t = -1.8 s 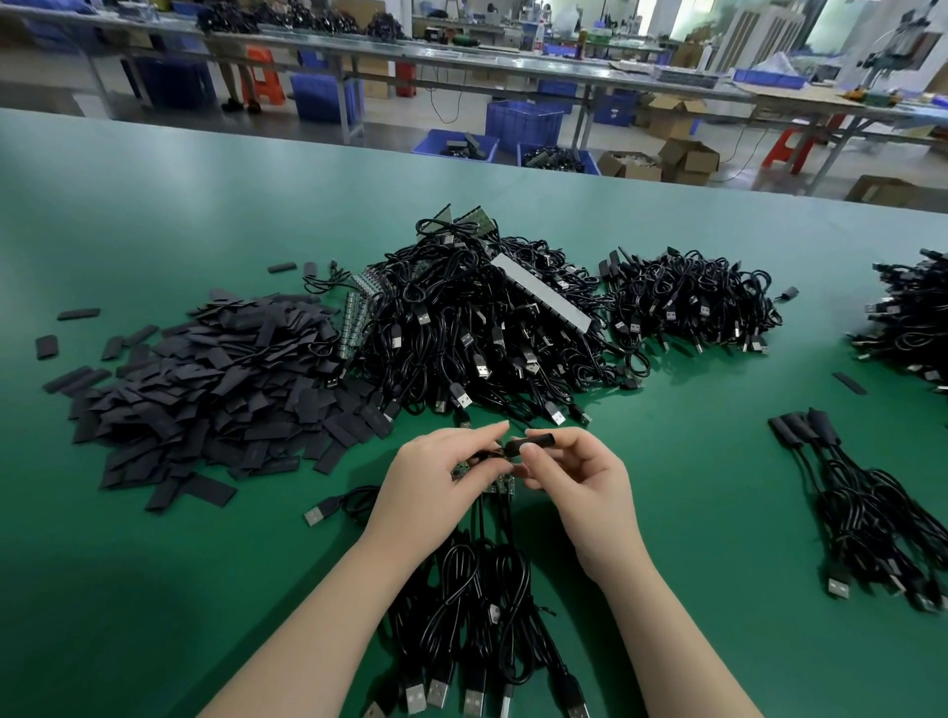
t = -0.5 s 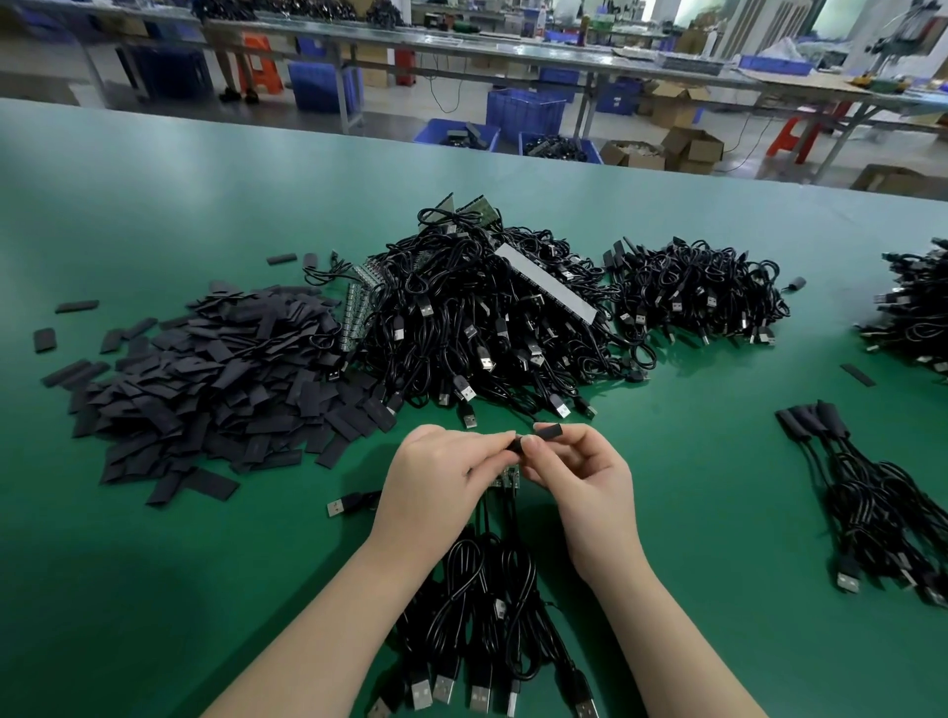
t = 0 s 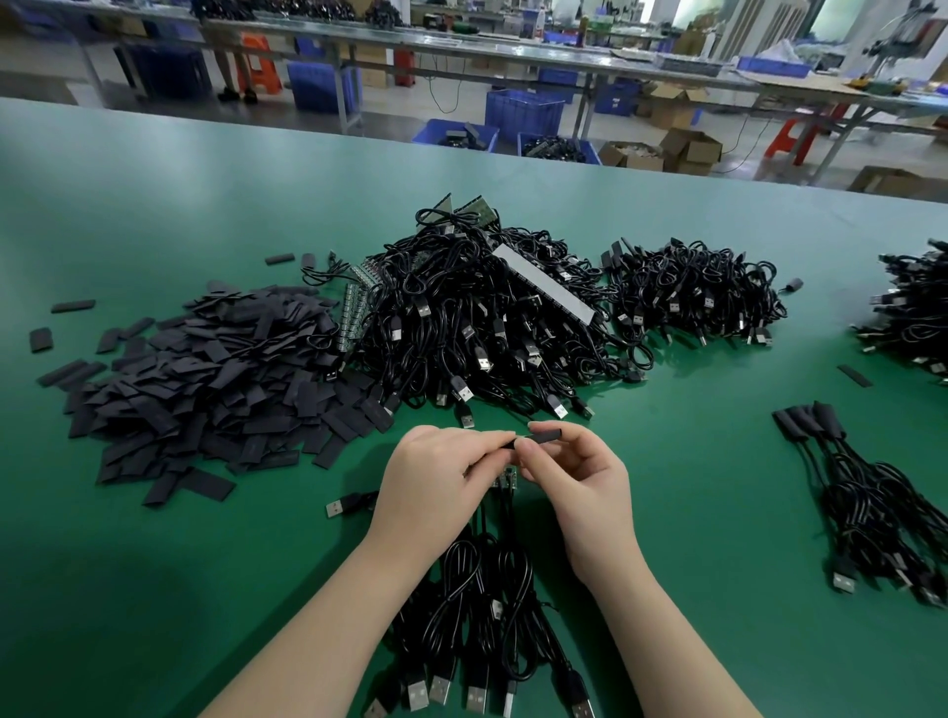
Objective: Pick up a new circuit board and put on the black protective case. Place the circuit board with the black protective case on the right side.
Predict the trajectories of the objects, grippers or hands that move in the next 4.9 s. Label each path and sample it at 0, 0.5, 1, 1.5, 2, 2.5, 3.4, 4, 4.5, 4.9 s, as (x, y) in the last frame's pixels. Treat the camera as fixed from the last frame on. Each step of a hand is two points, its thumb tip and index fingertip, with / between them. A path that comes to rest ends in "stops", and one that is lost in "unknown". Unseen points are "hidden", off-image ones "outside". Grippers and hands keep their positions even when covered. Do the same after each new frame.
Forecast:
black USB cable with small circuit board: (367, 500) (366, 498) (363, 503) (363, 503) (361, 502) (503, 441) (781, 462) (830, 517) stops
flat black protective sleeve: (539, 438) (535, 439) (521, 432) (516, 429) (523, 432) (566, 417) (752, 432) stops
left hand: (512, 449)/(518, 434) (513, 457)/(513, 435) (505, 452)/(507, 428) (502, 452)/(501, 427) (502, 450)/(508, 422) (503, 449)/(507, 447) (484, 442)/(490, 417) (486, 446)/(491, 419) (496, 443)/(499, 434) (504, 458)/(511, 437)
right hand: (515, 447)/(527, 431) (510, 449)/(522, 430) (512, 447)/(539, 395) (521, 448)/(529, 404) (509, 447)/(503, 444) (525, 439)/(517, 440) (792, 477)/(798, 455) (503, 464)/(500, 448) (505, 450)/(507, 442) (504, 461)/(505, 451)

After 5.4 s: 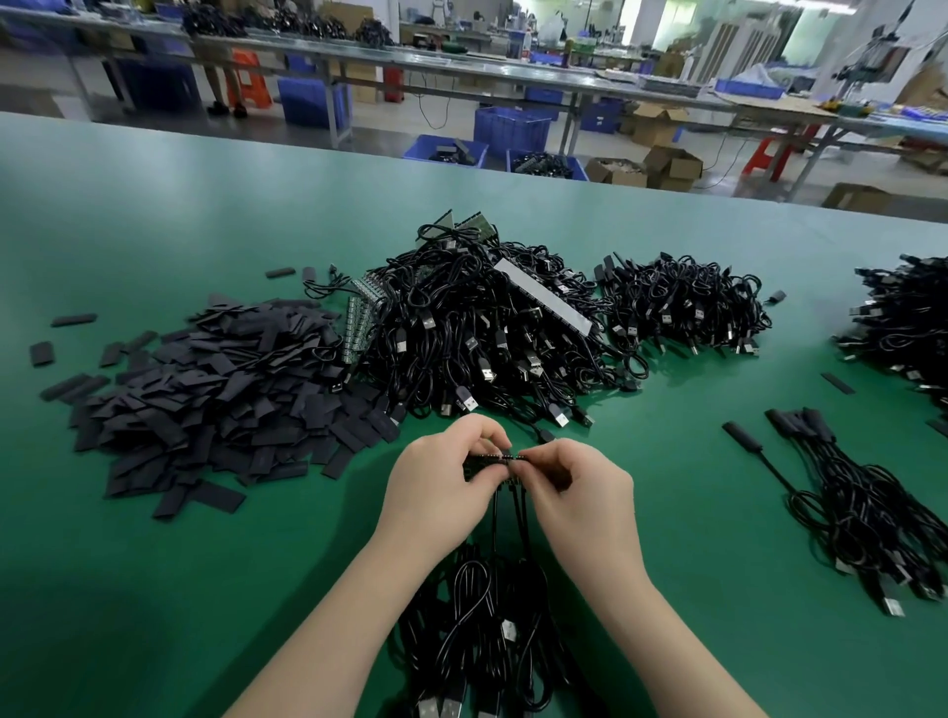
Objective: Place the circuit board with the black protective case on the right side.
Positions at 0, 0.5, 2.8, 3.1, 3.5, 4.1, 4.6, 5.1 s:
black USB cable with small circuit board: (538, 614) (543, 604) (356, 513) (362, 512) (362, 509) (368, 506) (365, 506) (359, 508)
flat black protective sleeve: hidden hidden (523, 392) (523, 459) (531, 460) (542, 452) (549, 451) (552, 448)
left hand: (506, 468)/(508, 439) (500, 460)/(497, 446) (485, 448)/(490, 445) (501, 459)/(513, 439) (522, 473)/(521, 444) (520, 461)/(526, 437) (508, 471)/(514, 454) (513, 466)/(510, 448)
right hand: (513, 466)/(511, 465) (562, 455)/(555, 449) (511, 400)/(513, 383) (524, 455)/(529, 434) (536, 454)/(543, 436) (523, 462)/(528, 451) (535, 451)/(538, 447) (543, 449)/(545, 444)

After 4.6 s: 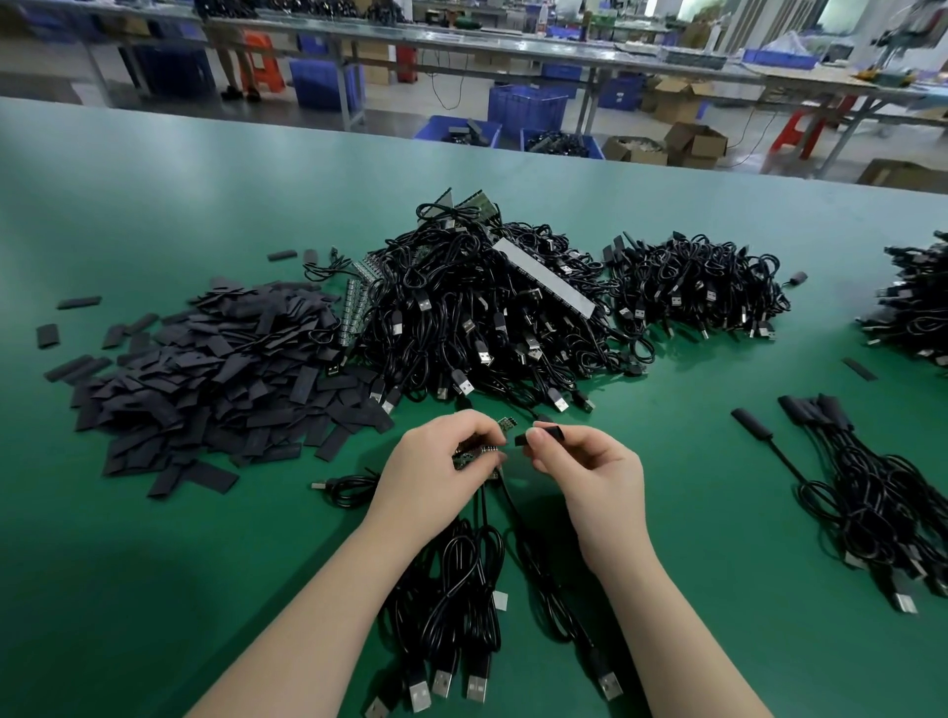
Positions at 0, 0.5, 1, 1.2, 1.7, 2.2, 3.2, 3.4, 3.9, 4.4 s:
left hand: (501, 456)/(507, 438) (505, 450)/(502, 432) (507, 447)/(511, 432) (509, 449)/(510, 434) (513, 454)/(514, 436) (512, 454)/(516, 436) (512, 457)/(521, 437) (513, 454)/(516, 428) (523, 461)/(527, 421) (515, 460)/(521, 426)
right hand: (528, 435)/(531, 431) (537, 434)/(538, 428) (531, 436)/(537, 427) (532, 438)/(538, 427) (532, 440)/(536, 422) (525, 445)/(527, 423) (516, 448)/(518, 440) (517, 443)/(516, 431) stops

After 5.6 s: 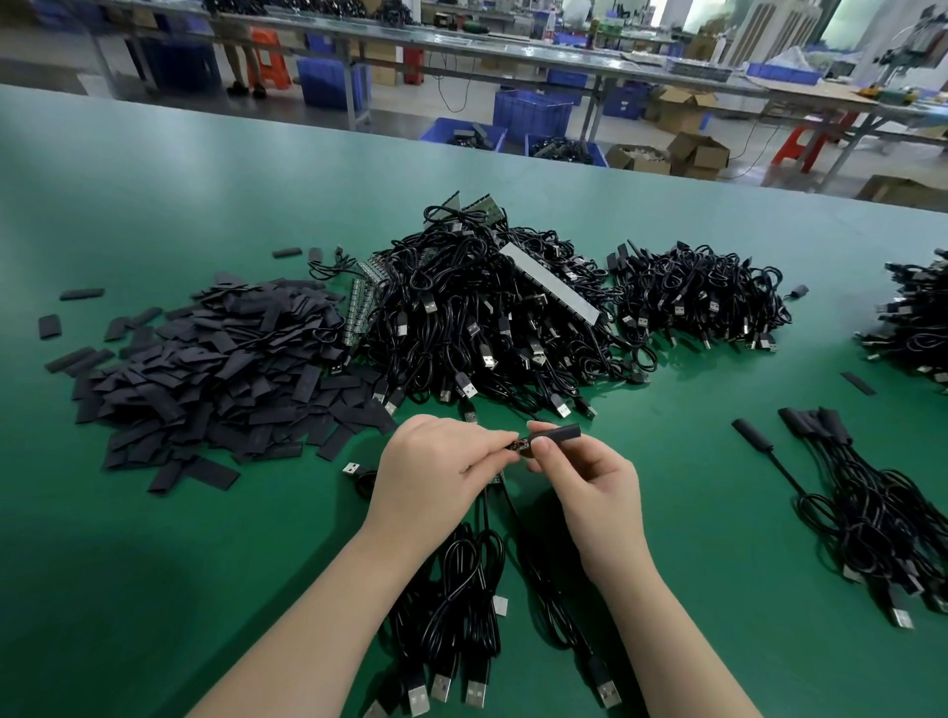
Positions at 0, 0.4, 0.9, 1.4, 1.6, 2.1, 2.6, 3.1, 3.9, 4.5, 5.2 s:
flat black protective sleeve: (557, 435) (551, 430) (550, 437) (549, 438) (548, 437) (547, 436) (547, 439) (546, 441) (549, 433) (547, 430) (537, 428)
left hand: (516, 448)/(514, 437) (509, 446)/(510, 432) (513, 449)/(510, 437) (515, 451)/(518, 435) (518, 452)/(522, 437) (521, 453)/(523, 432) (511, 447)/(532, 444) (513, 449)/(522, 435) (521, 447)/(525, 436) (522, 448)/(523, 437) (511, 451)/(519, 423)
right hand: (528, 445)/(523, 444) (537, 437)/(534, 424) (542, 441)/(537, 431) (533, 439)/(526, 441) (532, 438)/(524, 449) (531, 437)/(524, 448) (521, 447)/(520, 443) (518, 447)/(518, 439) (521, 441)/(522, 453) (519, 441)/(518, 449) (542, 439)/(558, 399)

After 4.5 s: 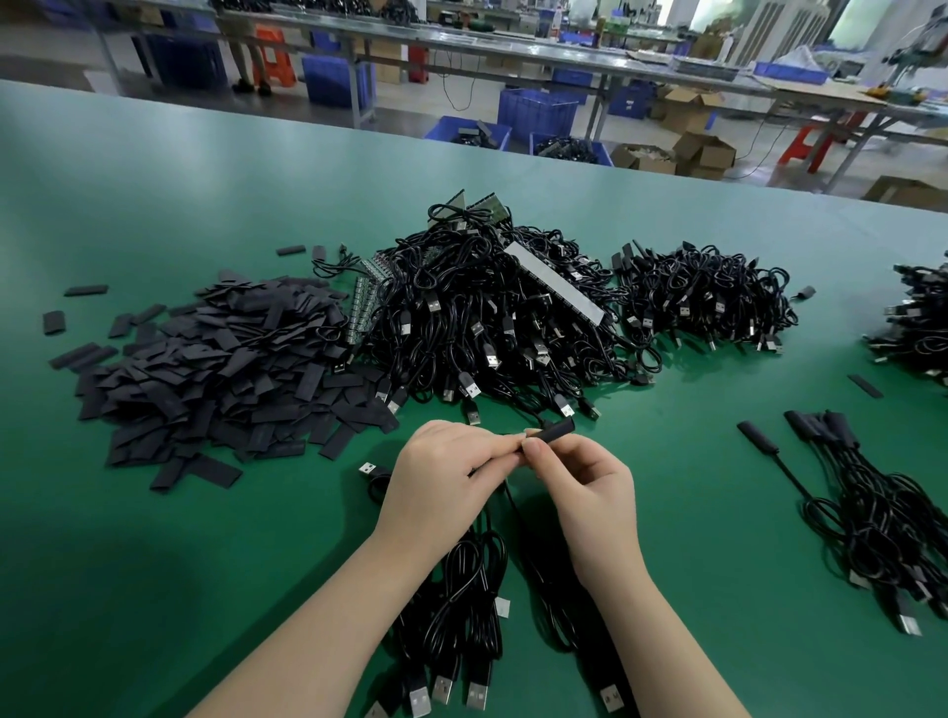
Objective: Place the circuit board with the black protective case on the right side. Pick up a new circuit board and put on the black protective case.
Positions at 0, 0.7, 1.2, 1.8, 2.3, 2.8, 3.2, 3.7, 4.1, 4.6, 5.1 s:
flat black protective sleeve: (757, 438) (757, 438) (757, 438) (757, 438) (757, 438) (757, 438) (757, 438) (757, 438) (757, 438) (804, 438) hidden
black USB cable with small circuit board: (379, 484) (378, 486) (376, 480) (374, 480) (488, 460) (744, 404) (790, 448) (797, 493) (781, 473) (816, 489) hidden
flat black protective sleeve: (551, 431) (542, 429) (534, 430) (529, 424) (569, 426) (725, 378) (762, 412) (757, 413) (758, 414) (788, 435) hidden
bunch of sleeved black USB cables: (887, 514) (887, 514) (887, 514) (887, 514) (887, 514) (887, 514) (887, 514) (887, 514) (887, 514) (917, 522) (904, 522)
left hand: (526, 449)/(526, 438) (514, 451)/(523, 424) (507, 448)/(515, 415) (502, 445)/(509, 407) (503, 455)/(522, 424) (517, 447)/(521, 401) (499, 441)/(515, 412) (472, 439)/(492, 419) (477, 437)/(496, 423) stops
right hand: (523, 441)/(521, 450) (545, 440)/(562, 400) (528, 443)/(545, 397) (523, 446)/(547, 394) (509, 449)/(504, 449) (743, 398)/(738, 406) (775, 463)/(773, 448) (513, 452)/(516, 429) (740, 493)/(756, 479) (794, 495)/(824, 471) (798, 477)/(805, 484)

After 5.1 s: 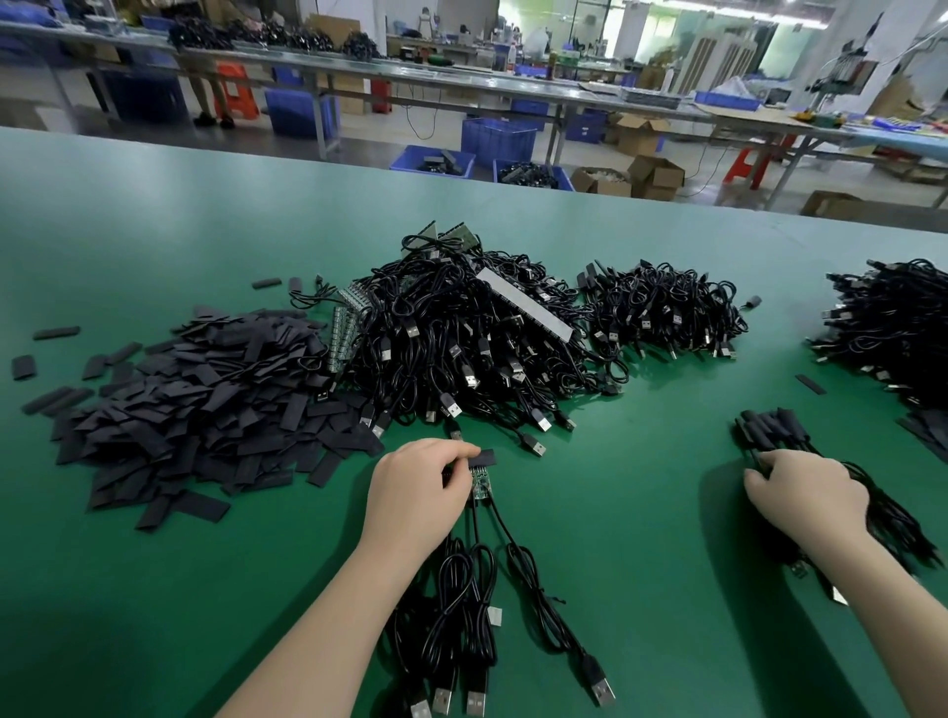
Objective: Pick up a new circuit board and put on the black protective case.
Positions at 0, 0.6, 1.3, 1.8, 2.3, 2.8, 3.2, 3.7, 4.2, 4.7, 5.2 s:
black USB cable with small circuit board: (536, 597) (536, 597) (536, 597) (537, 598) (539, 586) (540, 589) (542, 594) (562, 498) (456, 418) (327, 476) (330, 475)
bunch of sleeved black USB cables: (844, 503) (842, 504) (839, 503) (809, 497) stops
left hand: (460, 458)/(479, 446) (461, 459)/(480, 447) (462, 459)/(481, 447) (450, 454)/(460, 447) (482, 464)/(467, 418) (490, 457)/(468, 418) (490, 458)/(453, 431) (497, 466)/(468, 407) (457, 424)/(452, 391) (435, 423)/(440, 402) (448, 438)/(448, 423)
right hand: (757, 471)/(764, 478) (744, 463)/(745, 445) (718, 437)/(748, 420) (468, 479)/(476, 460) (496, 454)/(496, 441) (499, 456)/(500, 452) (501, 457)/(501, 458) (626, 387)/(627, 385) (496, 400)/(503, 396) (451, 485)/(465, 447) (454, 464)/(452, 454)

